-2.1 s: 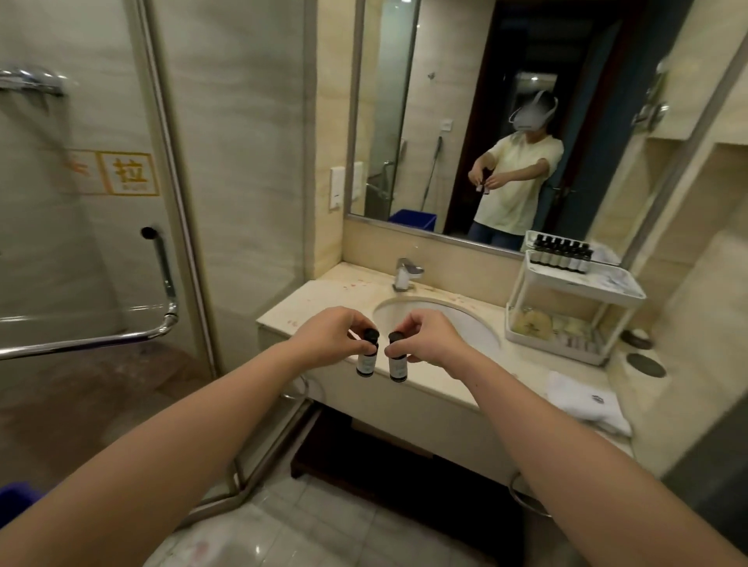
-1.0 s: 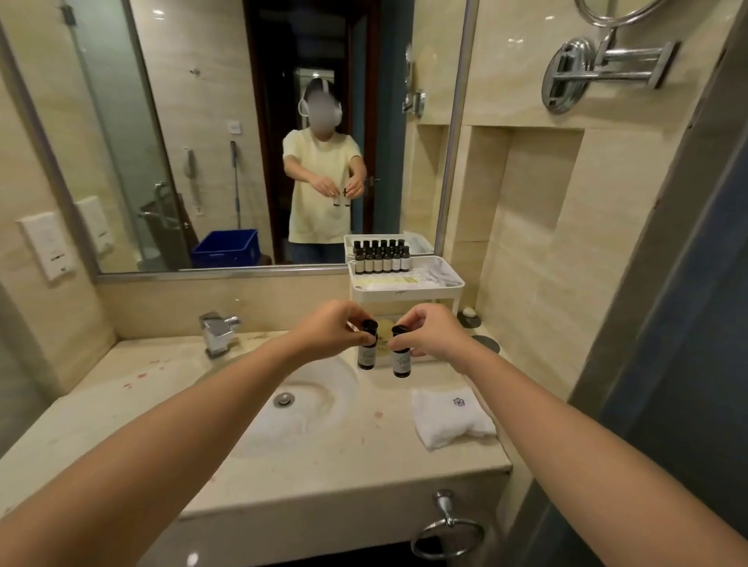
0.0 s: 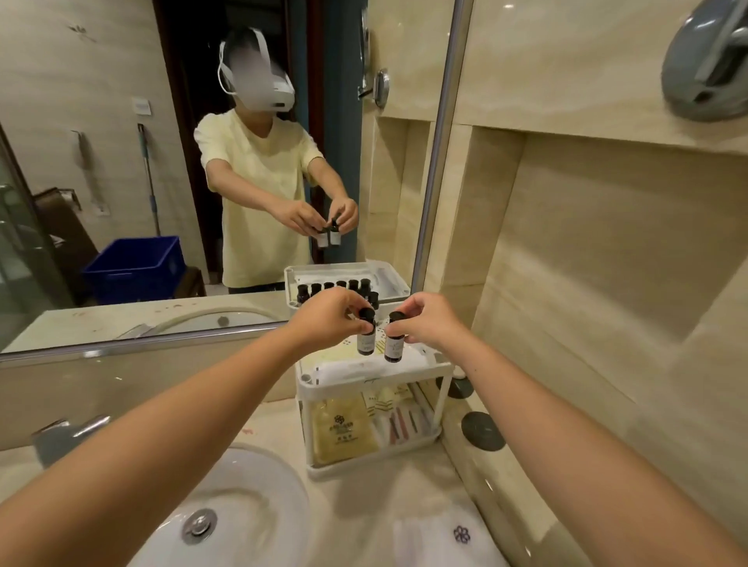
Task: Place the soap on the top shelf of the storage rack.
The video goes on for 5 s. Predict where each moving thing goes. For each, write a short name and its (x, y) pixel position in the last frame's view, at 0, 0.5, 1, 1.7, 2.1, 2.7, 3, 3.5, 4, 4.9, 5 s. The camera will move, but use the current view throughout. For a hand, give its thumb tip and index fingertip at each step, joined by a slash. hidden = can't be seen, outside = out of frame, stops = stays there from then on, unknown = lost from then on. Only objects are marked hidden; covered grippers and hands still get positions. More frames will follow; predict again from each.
small dark bottle with white label: (366, 333) (386, 292) (387, 300) (386, 304) (386, 309) (386, 309) (386, 309) (386, 309) hidden hidden hidden
small dark bottle with white label: (394, 338) (404, 295) (399, 303) (397, 305) (399, 308) (399, 308) (399, 308) (399, 308) hidden hidden hidden
left hand: (374, 326)/(373, 310) (392, 287)/(389, 283) (393, 293)/(394, 282) (389, 292)/(391, 273) (385, 307)/(379, 286) (311, 416)/(291, 379) (234, 524)/(207, 479) outside outside unknown
right hand: (385, 332)/(396, 316) (398, 290)/(405, 280) (395, 295)/(398, 287) (397, 297)/(397, 277) (399, 308)/(394, 288) (342, 415)/(331, 380) (277, 515)/(263, 463) outside outside unknown

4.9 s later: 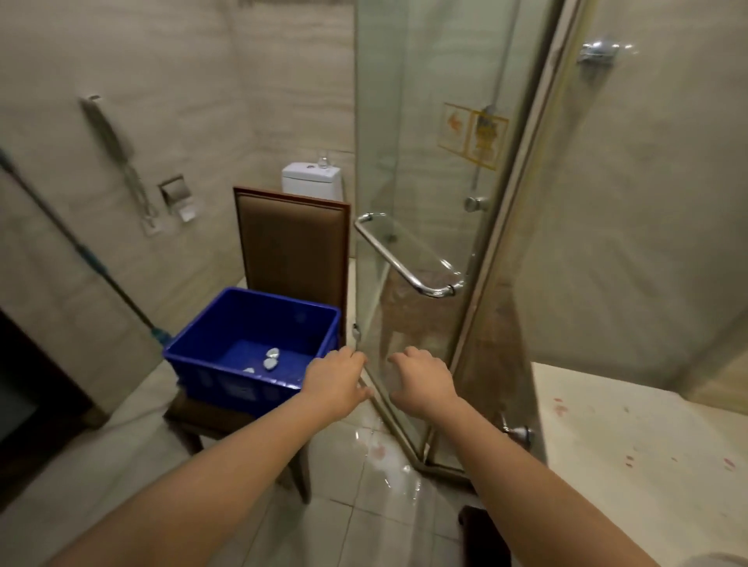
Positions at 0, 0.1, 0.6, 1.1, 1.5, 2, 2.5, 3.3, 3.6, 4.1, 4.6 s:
white heart-shaped soap: (249, 371) (249, 371) (249, 371) (249, 371) (249, 371) (249, 371) (249, 371) hidden hidden (228, 380) (237, 347)
white heart-shaped soap: hidden hidden hidden hidden (246, 373) (246, 373) (246, 373) (241, 374) (243, 375) (252, 364) (260, 328)
left hand: (378, 384)/(369, 354) (359, 380)/(350, 351) (268, 351)/(263, 328) (205, 331)/(200, 313) (210, 325)/(205, 314) (223, 331)/(219, 325) (231, 355)/(230, 351) (207, 377)/(218, 367) (215, 377)/(220, 371) (227, 368)/(231, 368) (233, 342)/(239, 328)
right hand: (392, 386)/(390, 358) (372, 381)/(368, 353) (285, 353)/(285, 329) (222, 327)/(221, 305) (219, 319)/(223, 305) (249, 325)/(248, 318) (251, 350)/(252, 344) (247, 378)/(245, 368) (250, 377)/(247, 370) (253, 365)/(251, 364) (259, 335)/(257, 324)

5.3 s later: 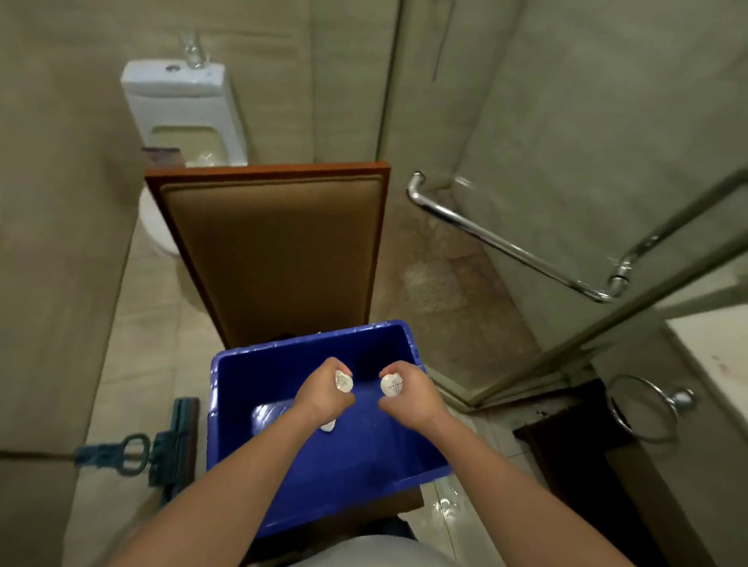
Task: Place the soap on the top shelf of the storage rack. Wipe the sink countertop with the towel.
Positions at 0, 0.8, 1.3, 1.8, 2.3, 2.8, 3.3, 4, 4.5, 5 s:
white heart-shaped soap: (342, 381) (593, 456) outside outside outside outside outside outside outside outside
white heart-shaped soap: (392, 383) (681, 496) outside outside outside hidden outside outside outside hidden
left hand: (348, 400)/(348, 380) (587, 441)/(603, 437) outside outside outside outside outside outside outside outside
right hand: (385, 403)/(381, 378) (657, 512)/(670, 477) outside outside outside unknown

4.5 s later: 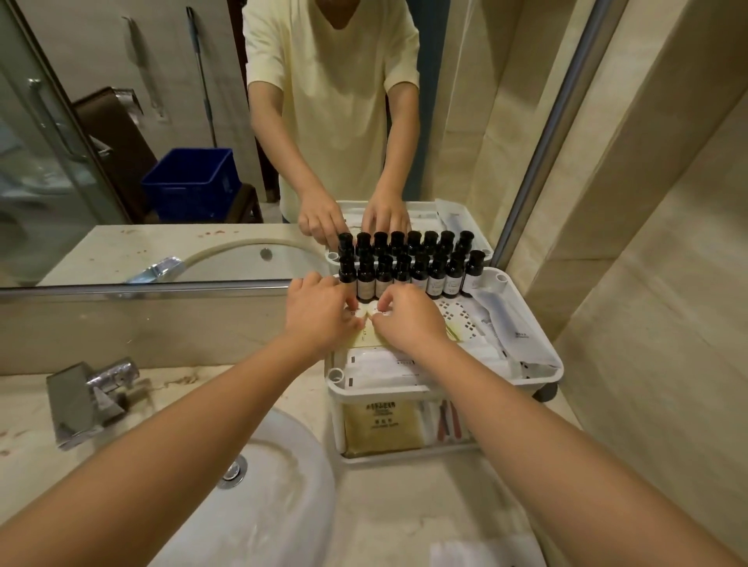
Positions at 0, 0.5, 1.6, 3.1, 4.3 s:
left hand: (368, 311)/(357, 302) (319, 324)/(314, 301) outside unknown
right hand: (375, 312)/(378, 305) (347, 319)/(340, 295) outside unknown

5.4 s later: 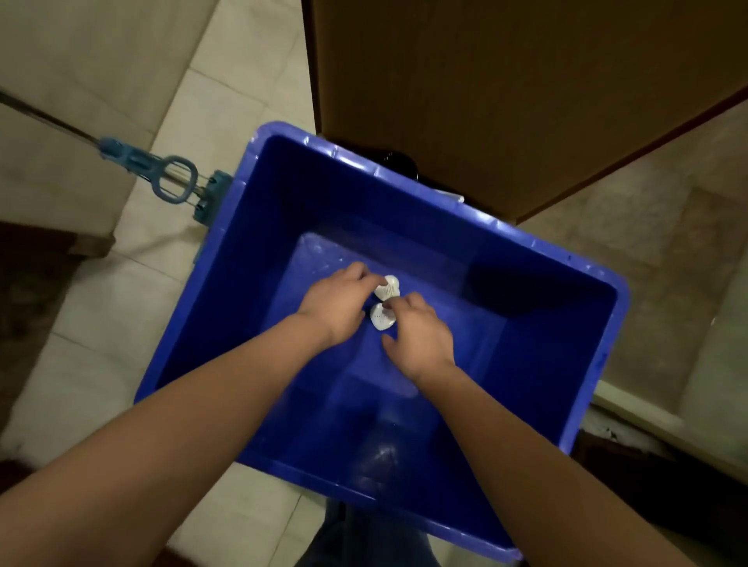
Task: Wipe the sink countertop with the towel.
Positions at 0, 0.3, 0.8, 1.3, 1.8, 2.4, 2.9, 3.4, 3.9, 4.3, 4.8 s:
white heart-shaped soap: (388, 288) (389, 286) (389, 290) (374, 287) (356, 313) (368, 369) outside hidden hidden hidden hidden
white heart-shaped soap: (382, 316) (378, 318) (392, 319) (405, 318) (400, 333) (442, 485) outside hidden hidden hidden hidden
left hand: (360, 307)/(382, 276) (368, 296)/(395, 273) (383, 298)/(394, 275) (376, 284)/(367, 289) (349, 315)/(364, 310) (389, 406)/(352, 397) outside unknown
right hand: (389, 332)/(386, 300) (380, 325)/(382, 302) (400, 326)/(395, 312) (413, 333)/(400, 306) (405, 353)/(398, 320) (422, 511)/(451, 467) outside unknown

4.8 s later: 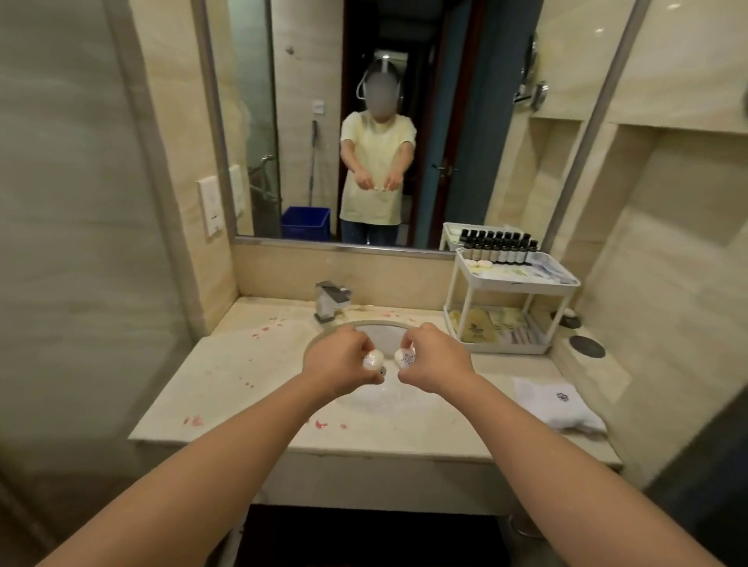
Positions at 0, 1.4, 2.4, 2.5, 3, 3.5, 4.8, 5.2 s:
white heart-shaped soap: (373, 360) (496, 264) stops
white heart-shaped soap: (404, 358) (517, 266) stops
left hand: (384, 373)/(371, 349) (506, 269)/(498, 252) (511, 262)/(502, 257) (511, 261)/(502, 257) (510, 260)/(501, 257) (519, 269)/(510, 260) (539, 395)/(537, 381) (545, 408)/(540, 386)
right hand: (399, 365)/(403, 349) (520, 267)/(516, 259) (514, 261)/(514, 260) (513, 261)/(514, 261) (517, 259)/(513, 255) (530, 268)/(526, 262) (550, 396)/(548, 381) (545, 410)/(543, 388)

